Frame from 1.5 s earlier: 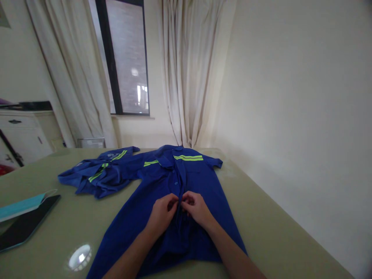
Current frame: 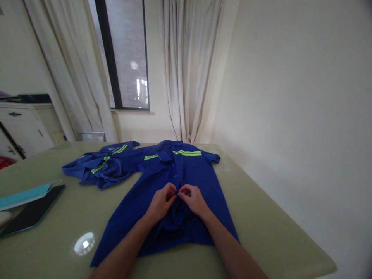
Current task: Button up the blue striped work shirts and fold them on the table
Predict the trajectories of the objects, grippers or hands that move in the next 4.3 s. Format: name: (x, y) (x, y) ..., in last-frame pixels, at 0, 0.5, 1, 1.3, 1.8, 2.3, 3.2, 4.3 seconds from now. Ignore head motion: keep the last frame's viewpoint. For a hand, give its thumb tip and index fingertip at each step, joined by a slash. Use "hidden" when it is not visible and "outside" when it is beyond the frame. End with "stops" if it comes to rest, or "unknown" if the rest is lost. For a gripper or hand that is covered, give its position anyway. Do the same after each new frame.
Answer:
left hand: (177, 195)/(177, 193) (177, 194)/(178, 196) (173, 198)/(176, 188) (174, 182)/(173, 183) (172, 176)/(173, 178) (173, 177)/(175, 177) (172, 180)/(174, 179) (172, 177)/(175, 177)
right hand: (178, 194)/(178, 194) (181, 190)/(179, 193) (174, 181)/(178, 180) (184, 177)/(182, 175) (180, 178)/(176, 177) (178, 177)/(176, 177) (177, 179)/(174, 179) (175, 178)/(175, 178)

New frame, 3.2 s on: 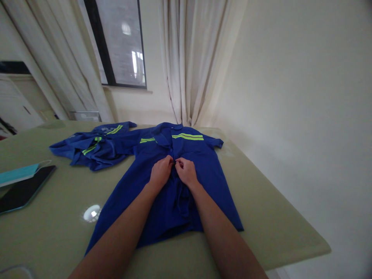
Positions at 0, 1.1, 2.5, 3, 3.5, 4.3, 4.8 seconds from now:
blue work shirt with neon stripes: (174, 171) (174, 171) (173, 171) (175, 171) (178, 174) (179, 181) (178, 187)
left hand: (172, 163)/(174, 162) (171, 160)/(174, 161) (173, 161)/(172, 159) (173, 164)/(176, 162) (176, 174)/(174, 164) (174, 169)/(176, 159) (173, 164)/(173, 165)
right hand: (177, 163)/(173, 162) (174, 162)/(175, 162) (175, 162)/(175, 163) (177, 160)/(176, 163) (186, 166)/(183, 161) (187, 166)/(185, 161) (186, 166)/(184, 165)

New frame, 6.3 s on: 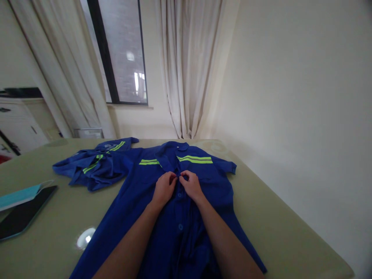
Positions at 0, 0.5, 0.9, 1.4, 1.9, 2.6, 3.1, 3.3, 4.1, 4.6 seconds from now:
blue work shirt with neon stripes: (180, 205) (180, 206) (180, 206) (179, 206) (179, 206) (179, 206) (179, 206) (179, 206) (176, 224) (180, 223)
left hand: (175, 178)/(177, 178) (175, 177)/(177, 177) (175, 176)/(177, 176) (173, 178)/(176, 177) (176, 176)/(178, 177) (176, 176)/(177, 178) (175, 178)/(177, 179) (175, 180)/(177, 179) (170, 193)/(171, 184) (183, 183)/(185, 178)
right hand: (181, 176)/(179, 176) (180, 177)/(177, 176) (181, 173)/(177, 177) (177, 180)/(177, 180) (178, 179)/(178, 178) (178, 178)/(178, 179) (178, 177)/(179, 178) (178, 177)/(178, 178) (177, 180)/(180, 176) (190, 172)/(188, 173)

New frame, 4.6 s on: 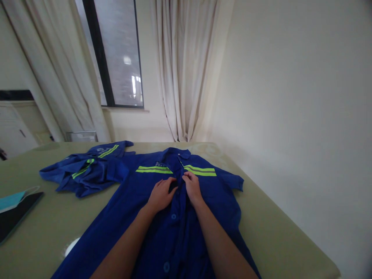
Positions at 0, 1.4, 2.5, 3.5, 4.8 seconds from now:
left hand: (176, 187)/(179, 181) (165, 177)/(167, 176) (168, 175)/(168, 174) (167, 177)/(170, 177) (163, 174)/(164, 173)
right hand: (184, 176)/(182, 176) (170, 175)/(167, 174) (170, 177)/(168, 177) (173, 174)/(170, 178) (167, 177)/(169, 175)

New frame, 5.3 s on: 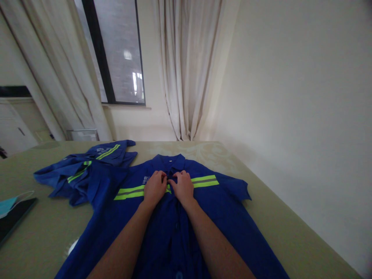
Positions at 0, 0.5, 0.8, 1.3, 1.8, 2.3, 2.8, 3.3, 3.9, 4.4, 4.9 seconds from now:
left hand: (164, 177)/(165, 177) (162, 177)/(162, 178) (163, 177)/(163, 178) (168, 174)/(169, 174) (168, 175)/(169, 175) (168, 174)/(169, 174) (169, 174)/(173, 173) (168, 175)/(173, 173) (172, 179)/(175, 173) (170, 180)/(174, 173) (169, 177)/(172, 174)

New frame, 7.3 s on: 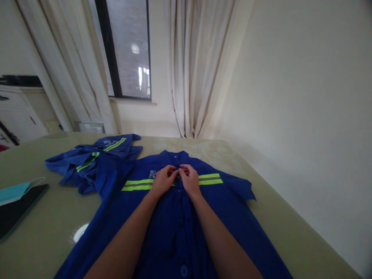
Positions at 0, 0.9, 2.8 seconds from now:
blue work shirt with neon stripes: (180, 240) (179, 240) (185, 233)
left hand: (177, 172)/(177, 170) (170, 174)/(175, 173) (192, 236)/(192, 209)
right hand: (181, 168)/(179, 166) (178, 174)/(171, 174) outside

